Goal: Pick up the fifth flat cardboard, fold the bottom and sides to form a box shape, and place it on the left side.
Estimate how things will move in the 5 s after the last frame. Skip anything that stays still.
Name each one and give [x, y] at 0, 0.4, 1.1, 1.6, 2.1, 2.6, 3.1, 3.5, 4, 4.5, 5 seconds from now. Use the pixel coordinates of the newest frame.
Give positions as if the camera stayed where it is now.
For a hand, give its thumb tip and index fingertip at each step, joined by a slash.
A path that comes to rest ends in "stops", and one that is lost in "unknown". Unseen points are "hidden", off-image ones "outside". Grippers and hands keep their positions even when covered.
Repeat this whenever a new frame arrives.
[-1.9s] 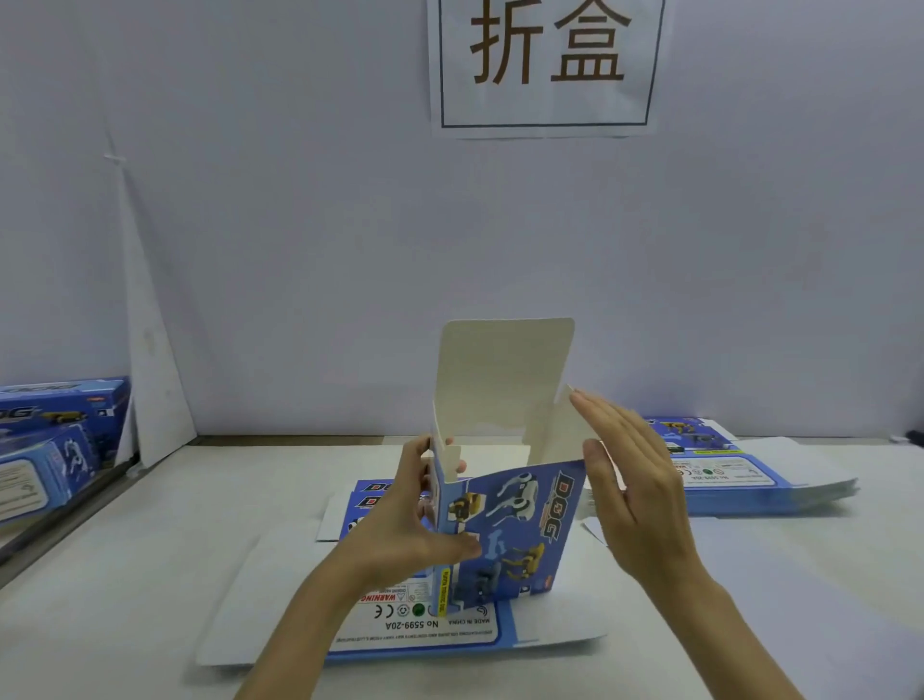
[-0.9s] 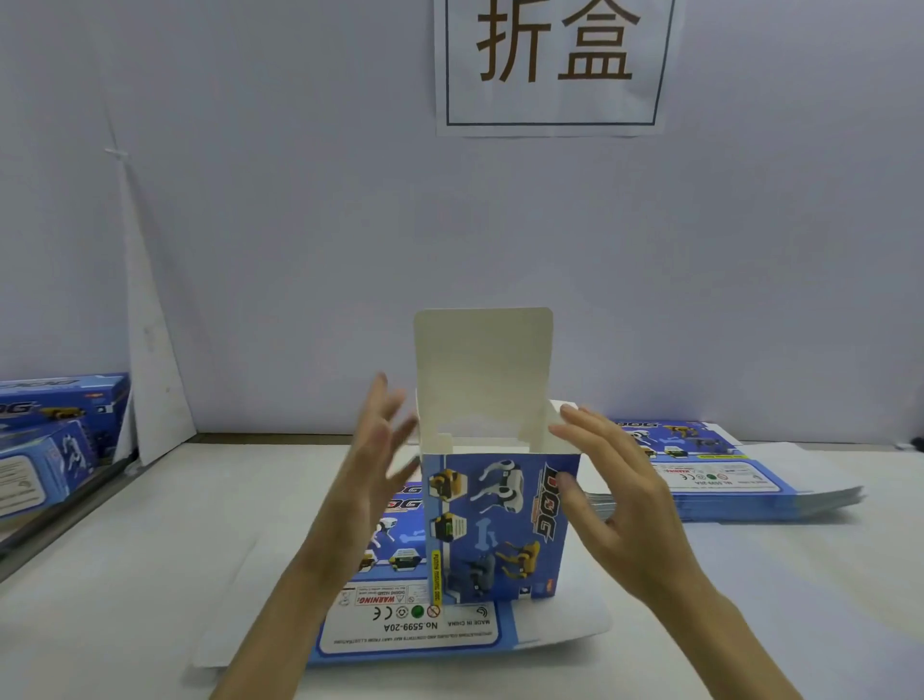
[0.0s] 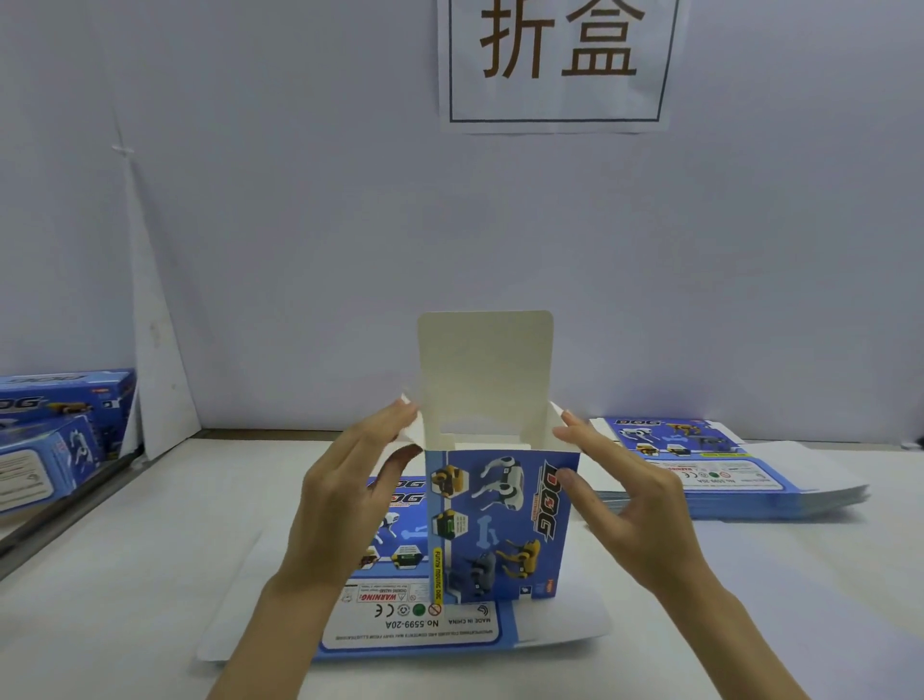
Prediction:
blue DOG toy box (fifth cardboard): [498, 498] [507, 486] [497, 497] [485, 502] [495, 504] [498, 505] [498, 511] [498, 509] [466, 480] [496, 482] [485, 471]
left hand: [412, 458]/[410, 405] [442, 484]/[431, 436] [462, 496]/[470, 484] [493, 513]/[417, 416] [536, 554]/[469, 425] [530, 542]/[463, 425] [531, 545]/[473, 431] [541, 543]/[477, 431] [536, 501]/[431, 405] [487, 525]/[436, 467] [470, 520]/[454, 504]
right hand: [559, 473]/[558, 425] [559, 472]/[575, 422] [587, 435]/[641, 369] [528, 453]/[535, 417] [523, 354]/[545, 345] [545, 482]/[545, 493] [565, 355]/[551, 340] [536, 338]/[535, 315] [554, 303]/[558, 274] [547, 506]/[525, 487] [514, 528]/[523, 489]

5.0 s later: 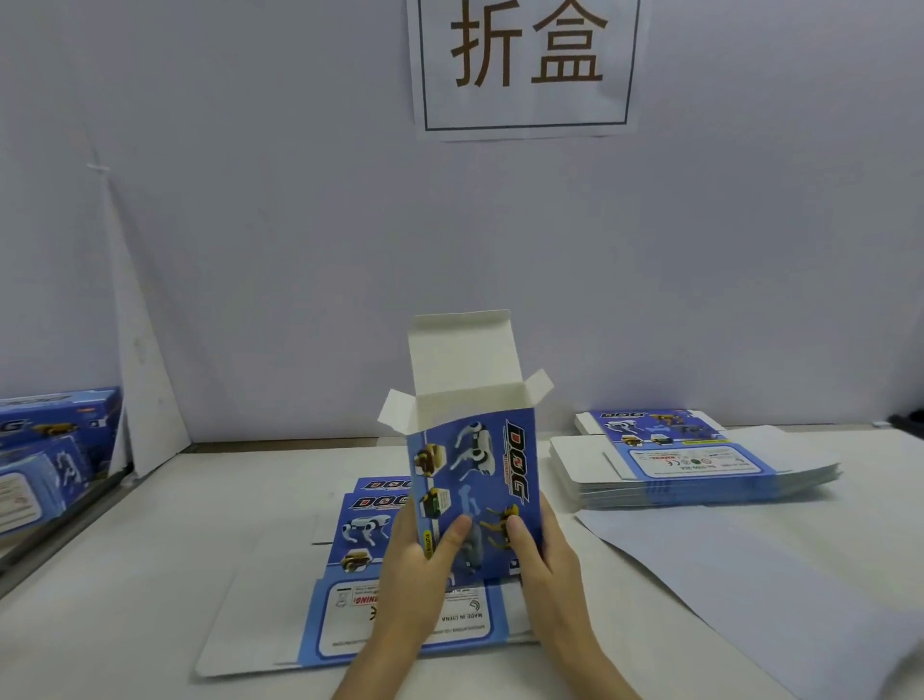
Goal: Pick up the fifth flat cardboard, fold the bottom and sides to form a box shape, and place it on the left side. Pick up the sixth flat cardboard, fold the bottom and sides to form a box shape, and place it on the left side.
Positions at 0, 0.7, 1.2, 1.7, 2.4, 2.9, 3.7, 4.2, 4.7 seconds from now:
blue DOG toy box (fifth cardboard): [474, 469] [502, 433] [517, 422] [510, 349] outside outside outside [57, 617] outside
left hand: [461, 517]/[445, 503] [472, 523]/[442, 460] [492, 428]/[456, 346] [470, 446]/[445, 323] outside unknown
right hand: [504, 523]/[511, 485] [505, 506]/[517, 449] [562, 402]/[509, 469] [577, 379]/[526, 386] [438, 556]/[430, 479] unknown

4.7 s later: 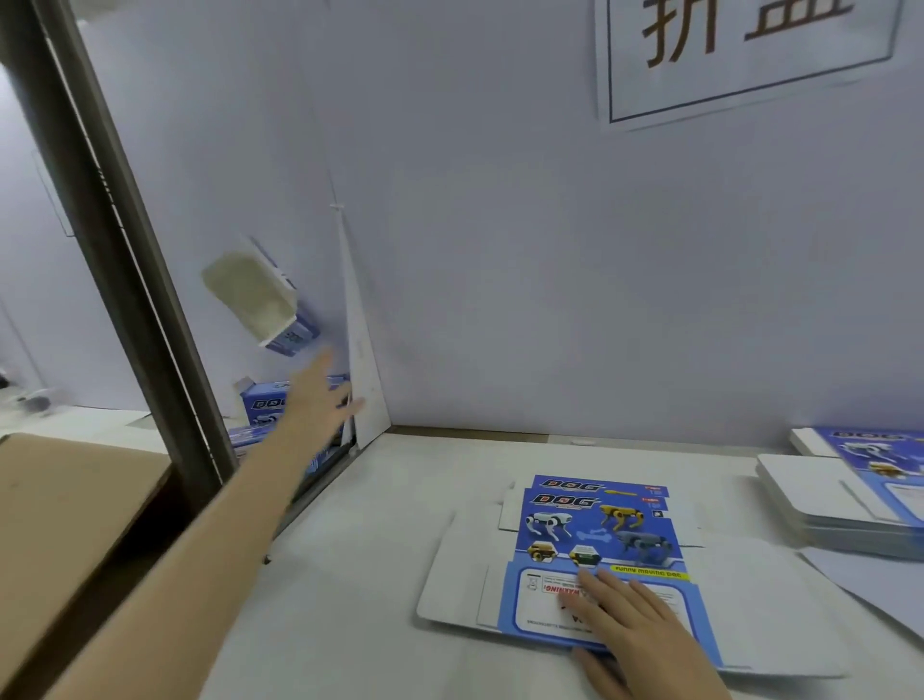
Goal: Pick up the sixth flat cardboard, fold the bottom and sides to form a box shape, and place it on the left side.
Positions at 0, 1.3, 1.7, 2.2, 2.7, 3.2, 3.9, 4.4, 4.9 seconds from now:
blue DOG toy box (fifth cardboard): [271, 306] [257, 390] hidden hidden hidden hidden hidden hidden hidden
blue DOG toy box (sixth cardboard): [599, 569] [633, 455] [654, 374] [649, 392] [707, 414] [703, 429] [704, 422] [652, 417] [679, 383]
flat blue DOG cardboard blank: hidden [646, 530] [708, 602] stops
left hand: [364, 372]/[340, 365] [581, 424]/[583, 445] [566, 366]/[550, 324] [596, 377]/[557, 326] [675, 471]/[620, 389] [637, 436]/[605, 403] [627, 424]/[597, 390] [641, 417]/[627, 390] [696, 467]/[611, 362]
right hand: [569, 612]/[568, 666] [840, 385]/[862, 330] [761, 393]/[778, 358] [699, 418]/[700, 362] [758, 444]/[774, 451] [776, 426]/[752, 397] [794, 419]/[759, 393] [734, 405]/[688, 394] [744, 404]/[766, 371]

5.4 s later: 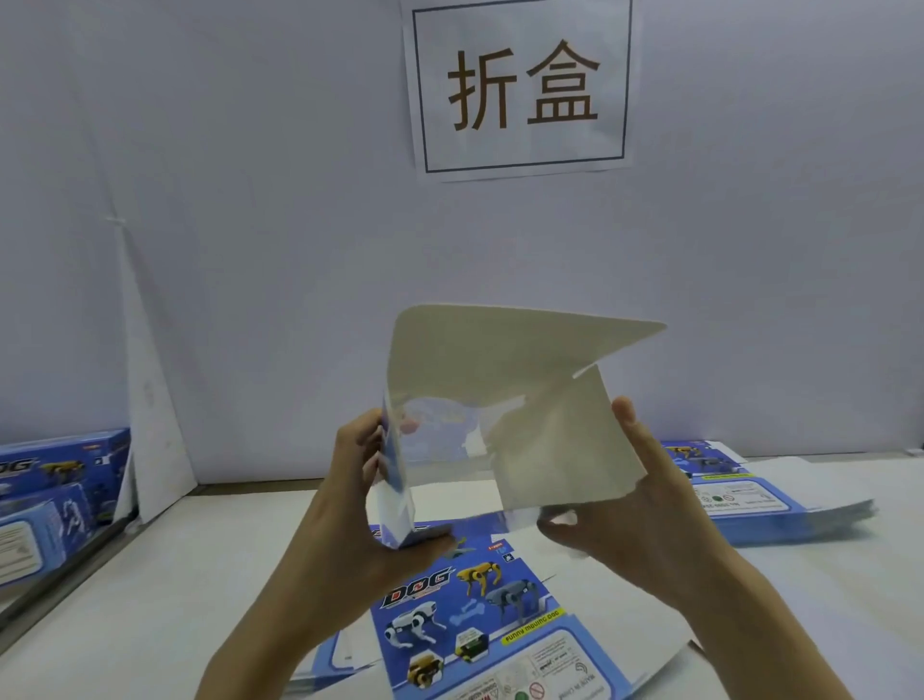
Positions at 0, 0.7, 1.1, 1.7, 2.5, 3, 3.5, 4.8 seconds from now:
blue DOG toy box (sixth cardboard): [498, 447] [499, 475] [507, 460] [475, 505] [482, 439] [462, 463] [480, 479] [448, 478]
left hand: [462, 548]/[417, 419] [460, 569]/[426, 430] [509, 547]/[421, 380] [421, 455]/[440, 438] [433, 470]/[357, 355] [502, 570]/[416, 395] [515, 590]/[424, 381] [509, 577]/[434, 394]
right hand: [632, 422]/[529, 425] [541, 477]/[527, 491] [593, 466]/[593, 490] [545, 478]/[558, 520] [547, 467]/[543, 482] [551, 403]/[549, 416] [516, 458]/[500, 474] [637, 390]/[581, 378]

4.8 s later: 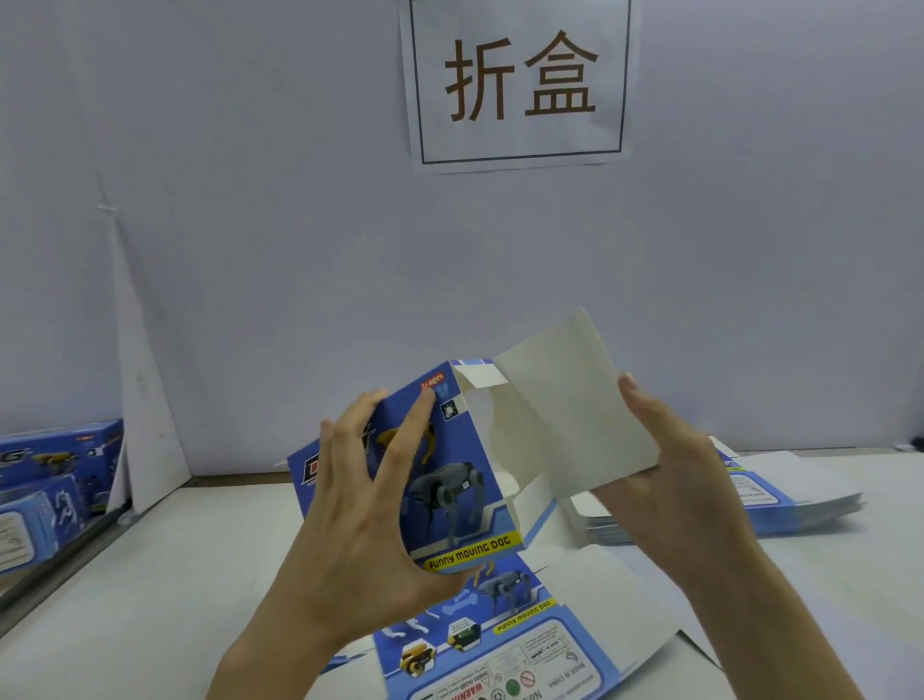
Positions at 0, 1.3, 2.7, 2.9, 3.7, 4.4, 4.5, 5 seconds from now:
blue DOG toy box (sixth cardboard): [440, 469] [411, 465] [411, 465] [410, 469] [430, 475] [479, 544] [476, 543] [473, 538]
left hand: [500, 566]/[427, 386] [505, 542]/[424, 389] [491, 551]/[422, 369] [503, 554]/[429, 369] [435, 519]/[389, 433] [478, 561]/[432, 465] [473, 564]/[431, 466] [465, 571]/[400, 437]
right hand: [630, 382]/[575, 370] [502, 442]/[485, 365] [470, 491]/[466, 381] [470, 484]/[468, 384] [546, 422]/[543, 393] [555, 469]/[553, 436] [555, 462]/[565, 429] [569, 478]/[586, 424]

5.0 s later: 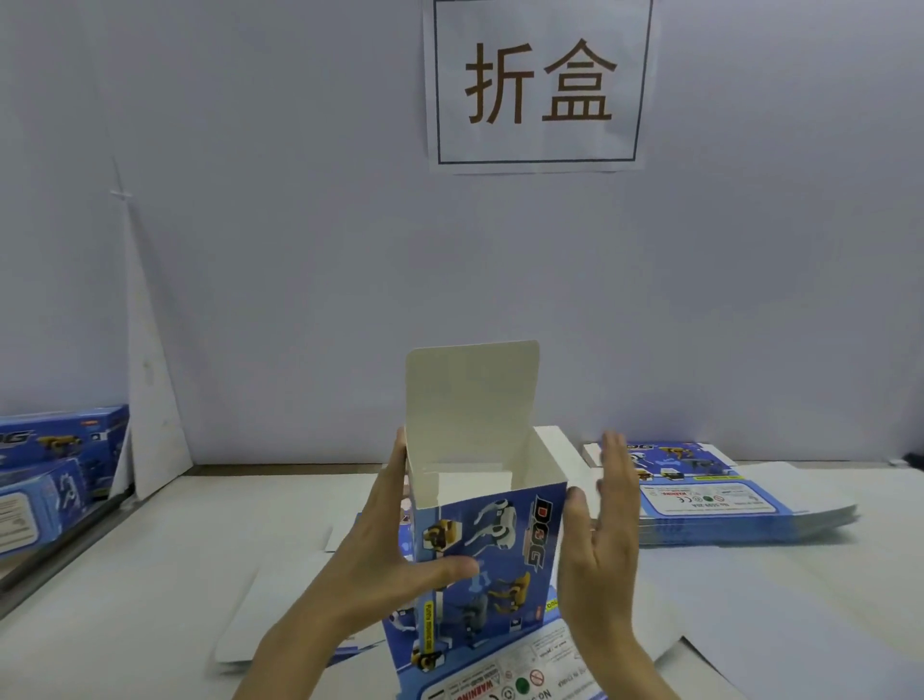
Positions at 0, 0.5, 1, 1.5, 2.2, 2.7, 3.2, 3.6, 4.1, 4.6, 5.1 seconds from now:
blue DOG toy box (sixth cardboard): [484, 534] [476, 532] [479, 528] [477, 520] [455, 513] [465, 535] [474, 523] [498, 535] [495, 539] [469, 529] [485, 530]
left hand: [477, 566]/[412, 433] [405, 504]/[414, 436] [416, 525]/[407, 471] [455, 543]/[448, 511] [522, 589]/[406, 465] [492, 582]/[394, 456] [503, 576]/[401, 449] [536, 589]/[424, 469] [541, 578]/[417, 482] [541, 562]/[381, 482] [469, 553]/[436, 496]
right hand: [580, 479]/[598, 426] [523, 501]/[519, 472] [531, 490]/[529, 455] [531, 494]/[521, 467] [458, 511]/[471, 506] [524, 369]/[525, 385] [548, 430]/[542, 451] [582, 387]/[560, 370] [539, 375]/[520, 373] [556, 350]/[566, 330] [556, 507]/[551, 476]

